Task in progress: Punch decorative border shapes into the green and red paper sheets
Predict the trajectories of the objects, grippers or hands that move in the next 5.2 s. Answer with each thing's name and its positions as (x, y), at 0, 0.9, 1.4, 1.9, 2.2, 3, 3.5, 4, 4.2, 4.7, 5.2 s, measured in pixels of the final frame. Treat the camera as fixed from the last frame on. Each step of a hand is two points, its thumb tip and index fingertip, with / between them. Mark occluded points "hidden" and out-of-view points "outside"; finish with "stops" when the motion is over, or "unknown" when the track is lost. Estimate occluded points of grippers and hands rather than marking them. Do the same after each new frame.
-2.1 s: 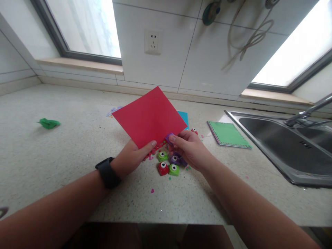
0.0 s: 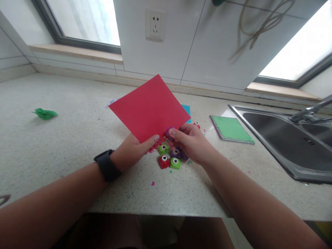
purple craft punch: (170, 133) (171, 131) (170, 132) (169, 132) (170, 132) (170, 133) (173, 130) (184, 125) (183, 128) (181, 137) (183, 139)
left hand: (159, 135)/(161, 131) (159, 135)/(160, 138) (160, 136)/(160, 137) (160, 136)/(161, 136) (160, 136)/(160, 139) (160, 137)/(160, 140) unknown
right hand: (167, 131)/(168, 136) (169, 128)/(170, 134) (168, 129)/(169, 134) (168, 129)/(169, 135) (168, 129)/(169, 135) (168, 130)/(169, 135) (173, 124)/(173, 130) (183, 121)/(182, 128) (180, 128)/(181, 132) (180, 135)/(180, 138) (185, 122)/(182, 131)

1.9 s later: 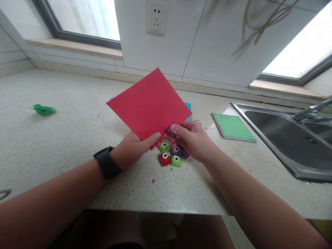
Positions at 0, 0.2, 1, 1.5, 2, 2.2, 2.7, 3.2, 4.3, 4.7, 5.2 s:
red paper sheet: (150, 104) (150, 104) (150, 104) (149, 103) (148, 102) (148, 103) (148, 105) (151, 108) (164, 104) (163, 104) (156, 106)
purple craft punch: (171, 129) (171, 129) (171, 130) (175, 127) (186, 122) (185, 125) (182, 135) stops
right hand: (169, 126)/(170, 132) (169, 126)/(170, 132) (169, 127)/(170, 132) (174, 121)/(174, 127) (185, 118)/(183, 125) (181, 125)/(182, 129) (181, 133)/(181, 136) (187, 120)/(183, 129) (189, 114)/(188, 122) (189, 114)/(189, 122) (185, 117)/(185, 125)

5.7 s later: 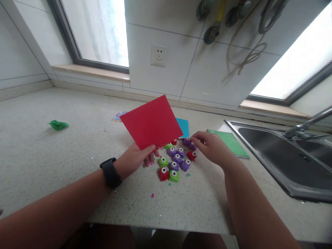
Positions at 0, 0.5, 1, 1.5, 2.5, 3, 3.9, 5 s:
purple craft punch: (177, 158) (177, 158) (177, 157) (193, 130) (188, 135) (178, 141) (174, 144) (173, 144)
right hand: (191, 138)/(191, 143) (181, 151)/(178, 150) (179, 158)/(177, 154) (197, 131)/(199, 129) (188, 138)/(187, 131) (179, 141)/(174, 138) (172, 142)/(171, 144) (171, 142)/(171, 144)

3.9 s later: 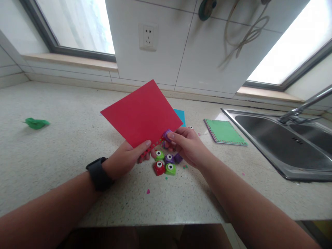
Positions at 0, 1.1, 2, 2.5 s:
red paper sheet: (143, 115) (142, 115) (140, 112) (138, 109)
purple craft punch: (168, 136) (168, 136) (172, 131) (178, 133)
left hand: (153, 140)/(153, 152) (154, 142)/(154, 153) (151, 139)/(154, 153) (143, 138)/(152, 136)
right hand: (166, 133)/(165, 136) (165, 134)/(165, 136) (170, 128)/(172, 132) (175, 132)/(175, 136)

